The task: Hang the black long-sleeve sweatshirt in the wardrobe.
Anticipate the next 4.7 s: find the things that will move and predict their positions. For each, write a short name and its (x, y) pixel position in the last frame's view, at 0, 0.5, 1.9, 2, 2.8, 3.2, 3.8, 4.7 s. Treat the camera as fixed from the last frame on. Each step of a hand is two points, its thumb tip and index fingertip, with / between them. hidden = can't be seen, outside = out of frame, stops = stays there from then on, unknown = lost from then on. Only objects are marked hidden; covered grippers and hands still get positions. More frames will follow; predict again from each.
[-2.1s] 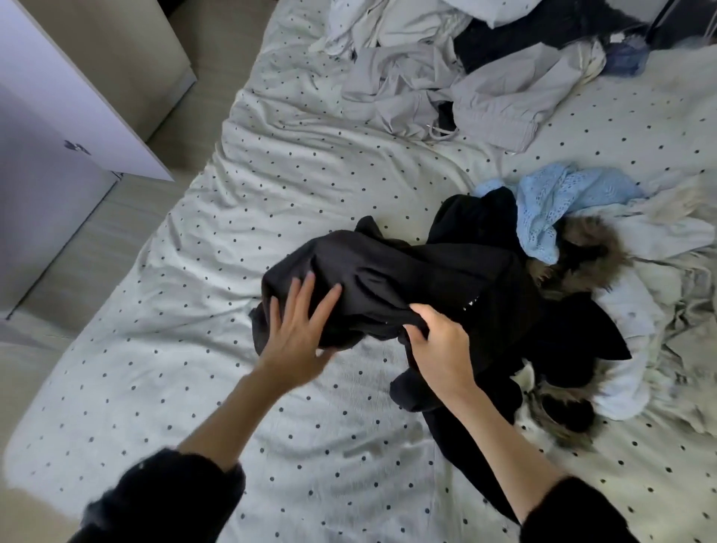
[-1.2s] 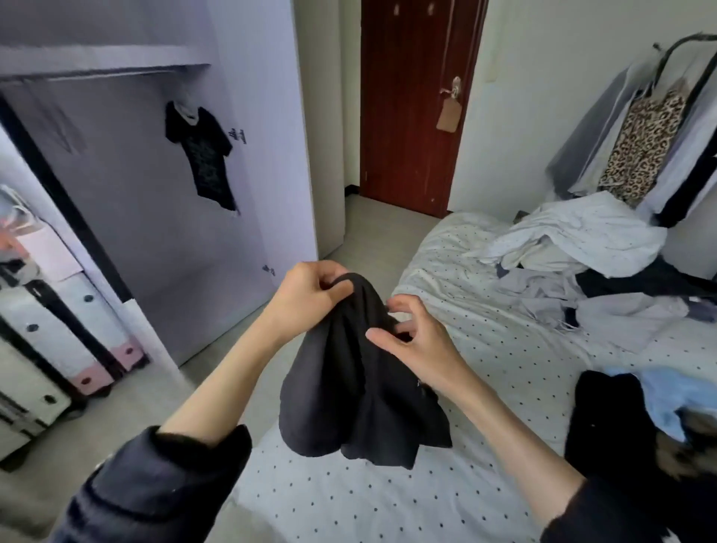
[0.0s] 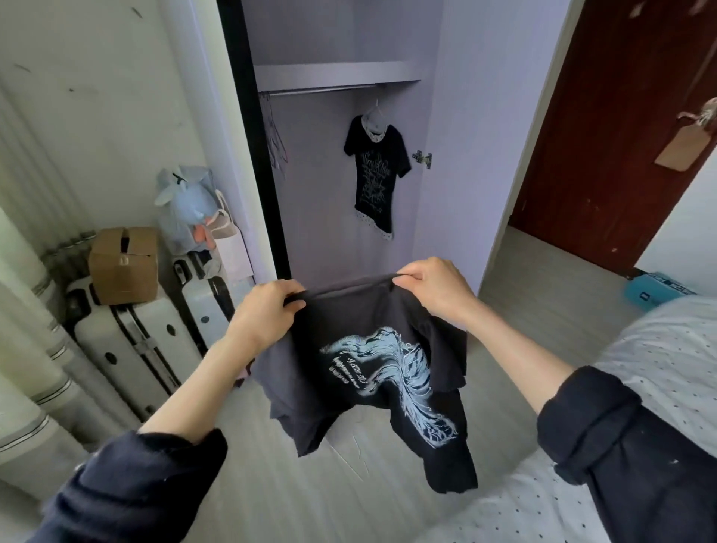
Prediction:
black printed sweatshirt: (370, 364) (386, 310) (431, 197) (432, 194) (444, 177) (439, 172) (430, 174) (418, 185)
left hand: (298, 299)/(303, 295) (366, 282)/(363, 282) (409, 163)/(410, 158) (411, 183)/(415, 170) (446, 144)/(448, 145) (430, 154)/(430, 152) (427, 146)/(425, 144) (409, 152)/(409, 153)
right hand: (395, 275)/(390, 278) (416, 225)/(413, 230) (449, 155)/(444, 154) (450, 148)/(445, 151) (451, 151)/(446, 148) (438, 131)/(436, 136) (428, 139)/(430, 135) (418, 143)/(416, 146)

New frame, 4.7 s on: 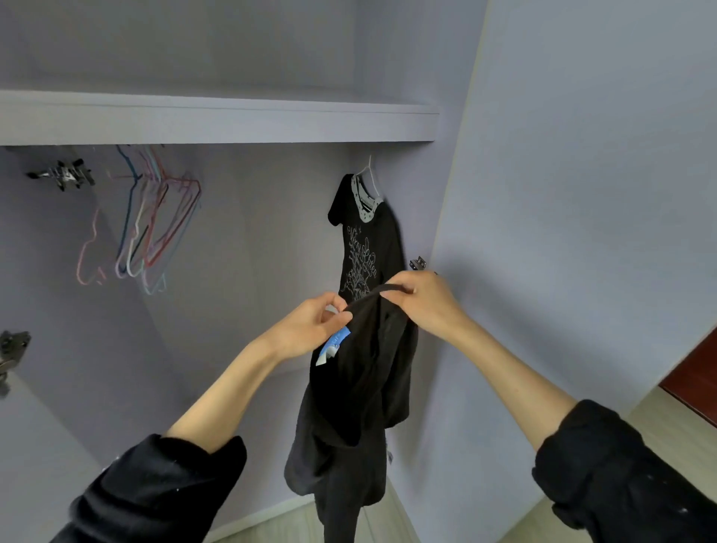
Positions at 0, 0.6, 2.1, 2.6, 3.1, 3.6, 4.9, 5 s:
black printed sweatshirt: (353, 409) (329, 408) outside outside outside (237, 530) (287, 373) (274, 372)
white wire hanger: hidden hidden outside outside outside (251, 415) (323, 274) (326, 273)
left hand: (349, 316)/(347, 322) (231, 344)/(248, 337) outside outside outside (192, 497)/(202, 480) (256, 282)/(270, 276) (237, 286)/(256, 277)
right hand: (382, 291)/(376, 295) (400, 310)/(387, 313) outside outside outside (309, 385)/(294, 388) (315, 253)/(321, 270) (329, 252)/(332, 270)

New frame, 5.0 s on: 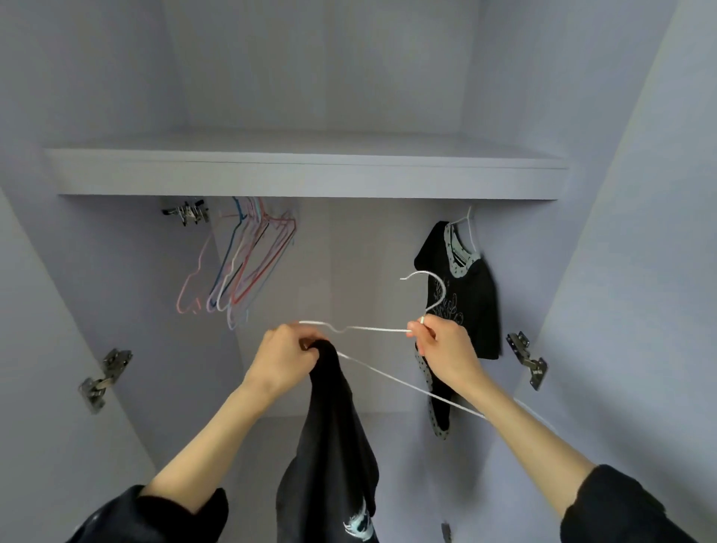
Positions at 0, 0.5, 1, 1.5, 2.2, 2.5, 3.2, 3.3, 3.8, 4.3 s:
black printed sweatshirt: (328, 459) (320, 448) (372, 465) (361, 458) (288, 453) (353, 456) (341, 429) (337, 421) (310, 435) (342, 440)
white wire hanger: (403, 353) (390, 403) (385, 360) (413, 381) (401, 385) (389, 372) (400, 332) (397, 323) (307, 318) (340, 324)
left hand: (306, 347)/(327, 339) (331, 335)/(329, 339) (350, 364)/(342, 365) (323, 348)/(332, 356) (316, 327)/(315, 335) (355, 333)/(355, 334) (365, 309)/(365, 306) (360, 297)/(359, 292) (272, 308)/(278, 297) (305, 309)/(312, 300)
right hand: (411, 322)/(411, 343) (341, 380)/(367, 361) (385, 365)/(385, 349) (413, 356)/(414, 369) (400, 352)/(393, 369) (376, 338)/(395, 367) (372, 417)/(379, 400) (360, 434)/(373, 416) (436, 362)/(441, 365) (397, 347)/(404, 345)

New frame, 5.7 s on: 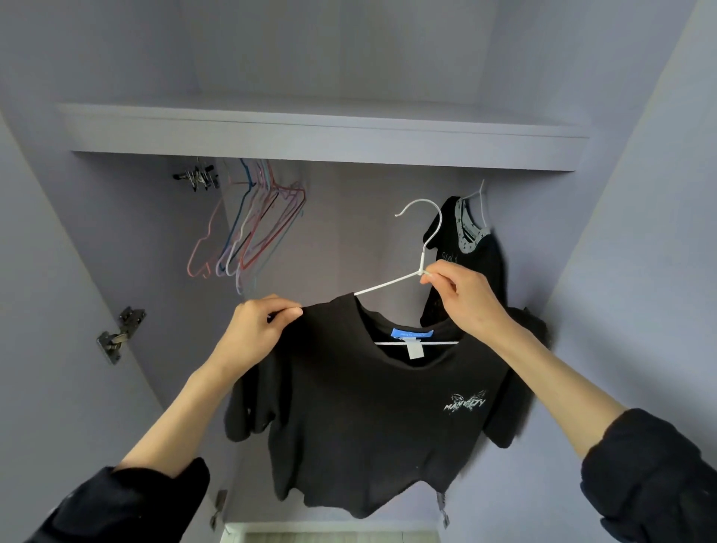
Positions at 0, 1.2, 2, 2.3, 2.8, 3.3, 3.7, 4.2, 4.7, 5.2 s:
black printed sweatshirt: (370, 409) (416, 437) (442, 349) (446, 312) (453, 305) (465, 302) (455, 295) (455, 295) hidden hidden
white wire hanger: (412, 302) (423, 333) (457, 227) (470, 208) (478, 204) (485, 201) (481, 202) (481, 202) hidden hidden
left hand: (296, 308)/(302, 310) (353, 313)/(357, 309) (364, 207)/(403, 156) (366, 205)/(403, 158) (367, 201)/(403, 157) (377, 218)/(404, 167) (423, 304)/(428, 279) (536, 514)/(559, 509) unknown
right hand: (431, 272)/(420, 280) (443, 329)/(433, 331) (452, 244)/(445, 234) (465, 214)/(462, 202) (474, 206)/(475, 200) (492, 226)/(483, 219) (508, 296)/(508, 286) outside unknown

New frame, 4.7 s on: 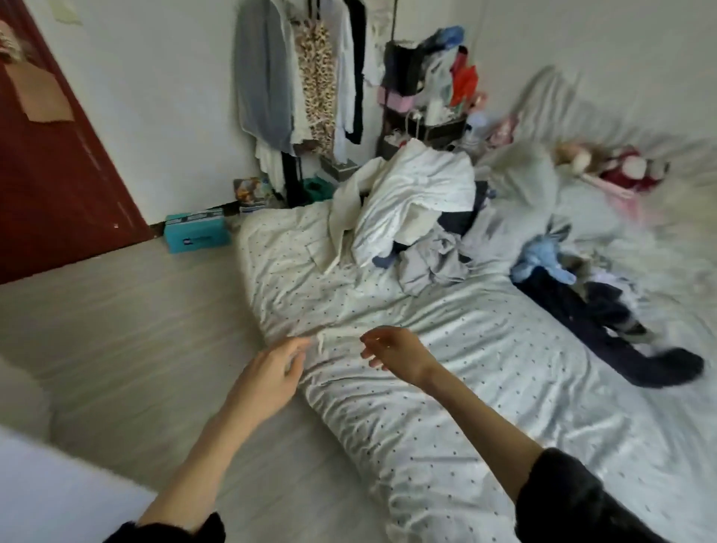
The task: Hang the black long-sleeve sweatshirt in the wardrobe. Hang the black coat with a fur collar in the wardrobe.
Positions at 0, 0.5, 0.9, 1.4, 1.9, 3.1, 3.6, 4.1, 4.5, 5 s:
black coat with fur collar: (599, 300) (599, 300) (599, 300) (599, 300) (599, 300) (612, 299) outside outside (714, 311) (608, 308)
left hand: (299, 354)/(309, 339) (621, 458)/(635, 453) outside outside outside (635, 340)/(613, 331) outside outside outside (618, 317)/(609, 296)
right hand: (368, 341)/(362, 345) outside outside outside outside (648, 311)/(648, 312) outside outside outside (624, 300)/(619, 303)

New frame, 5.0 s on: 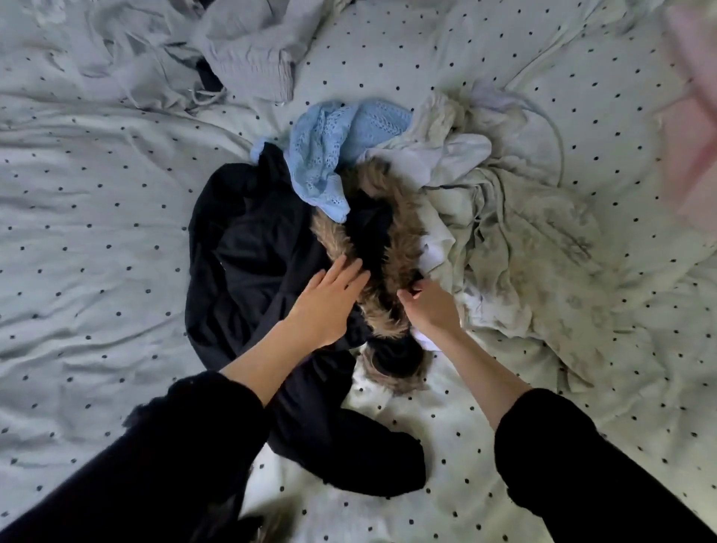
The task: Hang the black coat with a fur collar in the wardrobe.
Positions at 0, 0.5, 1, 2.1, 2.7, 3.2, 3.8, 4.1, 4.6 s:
black coat with fur collar: (342, 280) (350, 286) outside hidden hidden hidden hidden hidden hidden
left hand: (341, 304)/(366, 264) (340, 328)/(345, 326) outside unknown
right hand: (399, 288)/(410, 291) (431, 283)/(435, 286) unknown

